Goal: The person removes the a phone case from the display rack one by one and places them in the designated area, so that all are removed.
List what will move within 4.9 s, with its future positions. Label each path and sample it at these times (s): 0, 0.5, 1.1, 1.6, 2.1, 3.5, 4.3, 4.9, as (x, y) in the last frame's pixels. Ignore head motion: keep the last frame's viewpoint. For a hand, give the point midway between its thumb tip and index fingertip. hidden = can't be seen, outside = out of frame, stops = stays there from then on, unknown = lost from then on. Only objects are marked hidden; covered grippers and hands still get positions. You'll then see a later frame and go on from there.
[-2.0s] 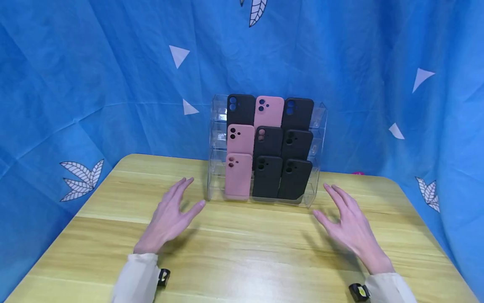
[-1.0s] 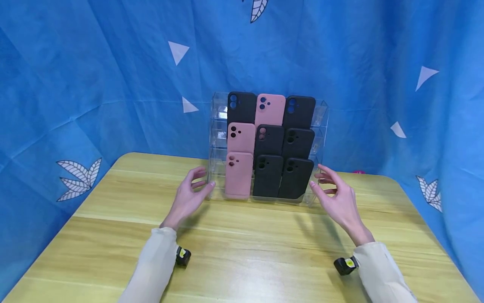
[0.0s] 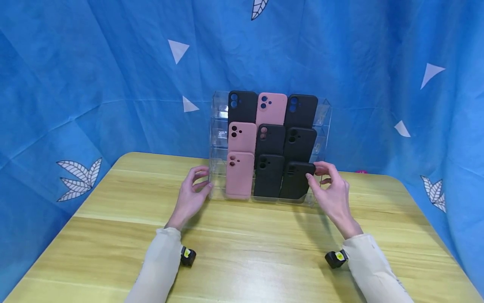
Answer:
black phone case: (297, 180) (294, 181) (297, 174) (297, 177) (287, 193) (263, 224) (254, 229) (245, 230)
right hand: (312, 169) (306, 168) (309, 160) (311, 157) (299, 172) (271, 201) (262, 207) (253, 208)

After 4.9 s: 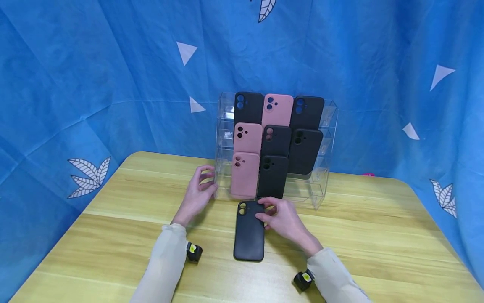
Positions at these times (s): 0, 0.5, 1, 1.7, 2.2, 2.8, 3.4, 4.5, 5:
right hand: (258, 209) (253, 209) (251, 209) (254, 207) (263, 201) (277, 184) (287, 173) stops

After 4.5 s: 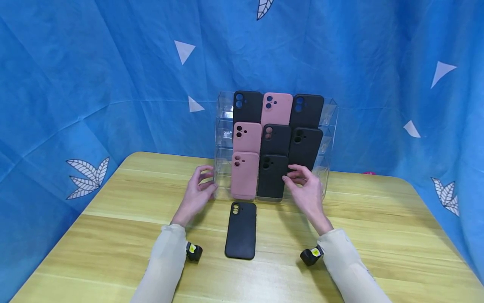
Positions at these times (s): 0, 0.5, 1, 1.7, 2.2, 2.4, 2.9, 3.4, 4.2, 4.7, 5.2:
black phone case: (272, 176) (273, 177) (276, 176) (281, 173) (280, 181) (281, 183) (283, 197) (282, 204) (283, 214) (279, 222) (275, 227)
right hand: (287, 172) (288, 173) (290, 171) (296, 168) (297, 174) (297, 177) (298, 184) (296, 190) (294, 198) (289, 208) (284, 213)

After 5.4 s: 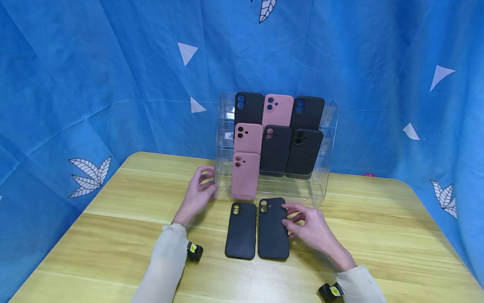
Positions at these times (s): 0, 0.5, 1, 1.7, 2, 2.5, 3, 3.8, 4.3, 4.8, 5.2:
right hand: (283, 213) (282, 215) (282, 216) (283, 203) (282, 194) (278, 184) (271, 176) (263, 170) (259, 168) stops

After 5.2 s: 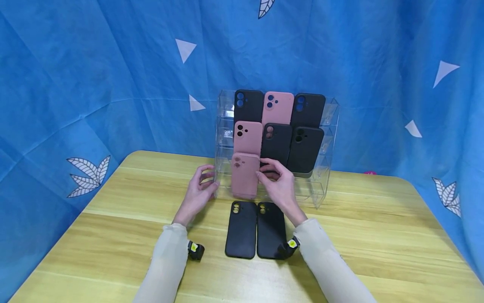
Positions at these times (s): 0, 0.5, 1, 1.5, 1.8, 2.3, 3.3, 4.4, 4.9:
pink phone case: (246, 176) (251, 172) (260, 173) (266, 183) (270, 190) (279, 200) (296, 217) (302, 227) (303, 230)
right hand: (259, 166) (267, 164) (275, 165) (280, 169) (284, 173) (292, 181) (310, 196) (312, 207) (311, 209)

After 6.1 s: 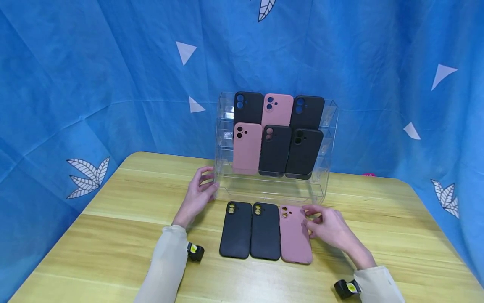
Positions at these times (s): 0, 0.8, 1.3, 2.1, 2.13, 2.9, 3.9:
right hand: (304, 215) (308, 186) (318, 159) (321, 141) (320, 141) (317, 139) (324, 131)

